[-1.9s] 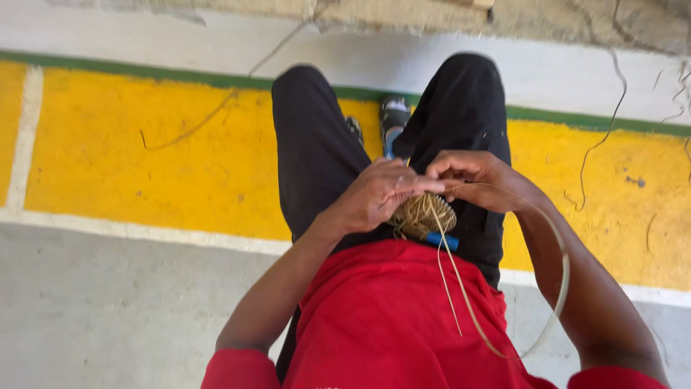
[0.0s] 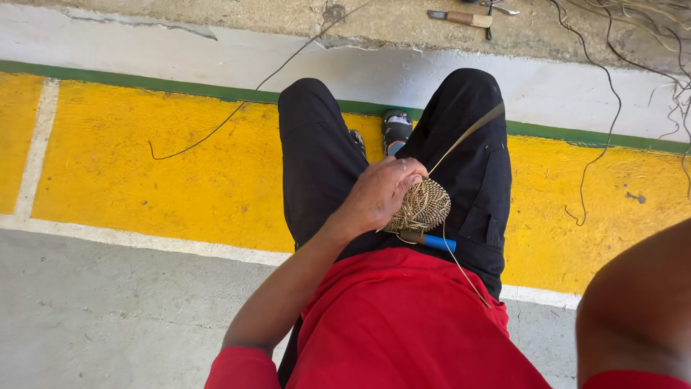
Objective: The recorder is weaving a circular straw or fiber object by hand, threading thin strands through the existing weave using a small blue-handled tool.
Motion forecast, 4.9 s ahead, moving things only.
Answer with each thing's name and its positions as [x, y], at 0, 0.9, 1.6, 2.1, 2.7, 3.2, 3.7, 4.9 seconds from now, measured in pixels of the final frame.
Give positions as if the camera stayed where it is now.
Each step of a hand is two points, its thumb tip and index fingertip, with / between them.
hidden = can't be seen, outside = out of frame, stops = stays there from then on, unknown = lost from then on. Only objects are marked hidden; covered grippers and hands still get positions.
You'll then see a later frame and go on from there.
round woven fiber disc: [421, 205] [425, 208] [424, 213] [424, 224] [412, 224] [424, 218] [425, 217] [430, 210]
long thin fiber strand: hidden [593, 127] [605, 231] [616, 234] [460, 335] [470, 172] [468, 203] [488, 238]
left hand: [420, 176]/[422, 176] [420, 197]/[430, 181] [423, 202]/[432, 187] [420, 220]/[433, 199] [408, 243]/[435, 228] [413, 200]/[419, 193] [419, 203]/[422, 200] [422, 192]/[434, 190]
right hand: [617, 81]/[648, 60] [445, 193]/[451, 184] [432, 204]/[436, 197] [442, 224]/[438, 212] [437, 238]/[426, 231] [440, 183]/[436, 167] [451, 172]/[455, 176] [439, 163]/[431, 159]

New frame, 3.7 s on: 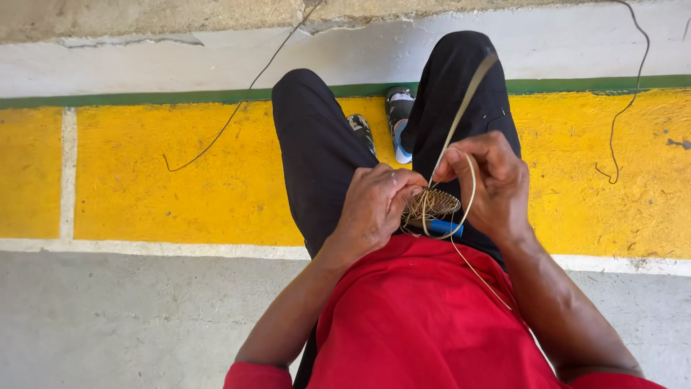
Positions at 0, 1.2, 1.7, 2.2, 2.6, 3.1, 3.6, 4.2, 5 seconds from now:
long thin fiber strand: [473, 184] [500, 218] [434, 86] [502, 111] [563, 134] [567, 206] [479, 312] [439, 159] [449, 100]
left hand: [420, 190]/[423, 185] [422, 178]/[435, 173] [425, 175]/[438, 172] [429, 177]/[433, 166] [430, 180]/[430, 164] [420, 178]/[433, 162] [415, 191]/[431, 182] [421, 181]/[433, 176] [426, 179]/[438, 176]
right hand: [451, 153]/[456, 156] [438, 144]/[430, 140] outside unknown

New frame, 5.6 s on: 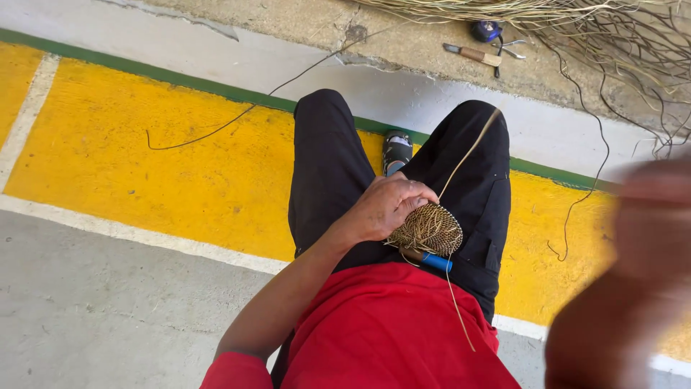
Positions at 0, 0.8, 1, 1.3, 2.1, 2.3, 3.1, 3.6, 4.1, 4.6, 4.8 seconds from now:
round woven fiber disc: [428, 229] [430, 228] [425, 228] [425, 227] [431, 247] [424, 249] [414, 238] [414, 238] [427, 241] [427, 236] [422, 237]
long thin fiber strand: [513, 157] [587, 170] [618, 243] [594, 281] [464, 358] [446, 356] [443, 262] [452, 234] [467, 218] [457, 210] [464, 243]
left hand: [426, 202]/[434, 200] [429, 202]/[440, 198] [428, 205]/[442, 199] [425, 207]/[441, 200] [406, 242]/[441, 232] [404, 243]/[438, 233] [417, 243]/[409, 235] [430, 240]/[416, 235] [410, 227]/[423, 219] [419, 218]/[433, 213] [411, 221]/[436, 218]
right hand: [615, 163]/[641, 143] [456, 208]/[471, 203] [441, 215]/[448, 209] [439, 214]/[445, 210] [434, 234]/[428, 225] [430, 243]/[422, 234] [430, 259]/[432, 247] [429, 252]/[430, 239] [438, 229]/[432, 215] [462, 191]/[457, 186] [465, 208]/[460, 200]

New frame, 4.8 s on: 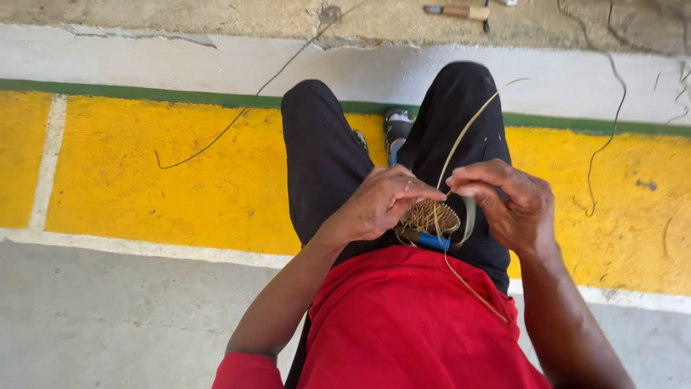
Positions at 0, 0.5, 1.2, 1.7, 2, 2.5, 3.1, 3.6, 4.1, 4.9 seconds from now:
round woven fiber disc: [429, 216] [430, 212] [432, 218] [425, 206] [435, 180] [430, 145] [419, 156] [407, 165] [405, 194] [403, 210]
long thin fiber strand: [470, 216] [458, 140] [476, 116] [541, 149] [439, 108] [321, 197] [305, 149] [295, 152] [309, 201] [355, 214]
left hand: [416, 201]/[440, 194] [418, 200]/[441, 193] [426, 202]/[440, 199] [419, 177]/[428, 165] [428, 157]/[437, 138] [402, 173]/[412, 159] [371, 165]/[385, 167] [371, 171]/[373, 183] [377, 193]/[375, 186] [385, 216]/[383, 210]
right hand: [466, 180]/[460, 173] [489, 63]/[473, 72] [499, 77]/[485, 89] [490, 103]/[488, 84] [459, 206]/[457, 182] [426, 200]/[426, 175] [459, 163]/[450, 164] [446, 174]/[434, 170] [441, 189]/[434, 162] [426, 212]/[416, 201]

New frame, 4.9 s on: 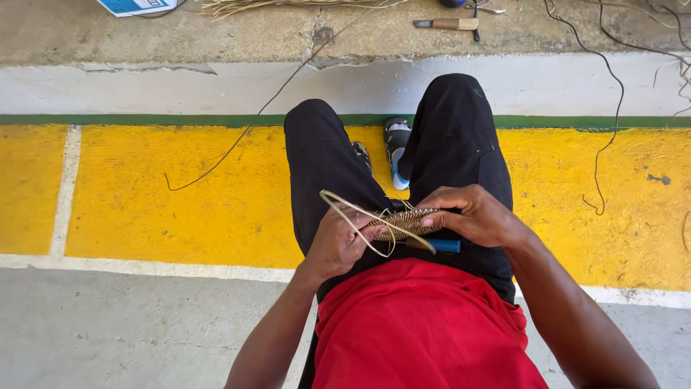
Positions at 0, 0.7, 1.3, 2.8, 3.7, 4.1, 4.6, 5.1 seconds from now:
round woven fiber disc: [402, 223] [376, 164] [362, 152] [446, 196] stops
wooden-handled knife: [446, 24] [446, 24] [446, 47] [470, 227] [474, 224] [467, 231] stops
long thin fiber strand: [354, 229] [279, 161] [266, 148] [385, 315] [446, 300] [394, 293] [417, 325] [416, 321]
left hand: [383, 229]/[382, 223] [341, 169]/[342, 191] [324, 160]/[330, 180] [442, 231]/[434, 218] stops
right hand: [425, 223]/[415, 213] [442, 57]/[438, 53] [451, 55]/[451, 47] [454, 237]/[470, 197] [469, 225]/[480, 193] [454, 238]/[472, 204] stops

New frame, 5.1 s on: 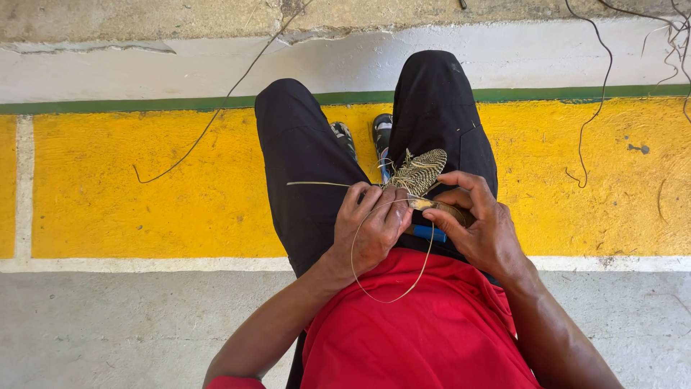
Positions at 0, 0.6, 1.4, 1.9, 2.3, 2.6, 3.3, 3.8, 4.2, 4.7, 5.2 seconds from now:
wooden-handled knife: [441, 209] [442, 210] [449, 199] [454, 195] [455, 206] [440, 213] [482, 183] [443, 210] [443, 207] [445, 206] [449, 203]
long thin fiber strand: [385, 301] [396, 301] [429, 310] [426, 306] [444, 312] [390, 301] [448, 307] [387, 299] [399, 298] [407, 297] [432, 308]
right hand: [428, 216]/[447, 178] [432, 219]/[448, 176] [439, 207]/[443, 177] [452, 200]/[446, 177] [455, 209]/[461, 168] [431, 222]/[441, 186] [477, 192]/[488, 158] [431, 218]/[440, 186] [432, 215]/[440, 185] [436, 216]/[437, 185] [446, 208]/[444, 180]

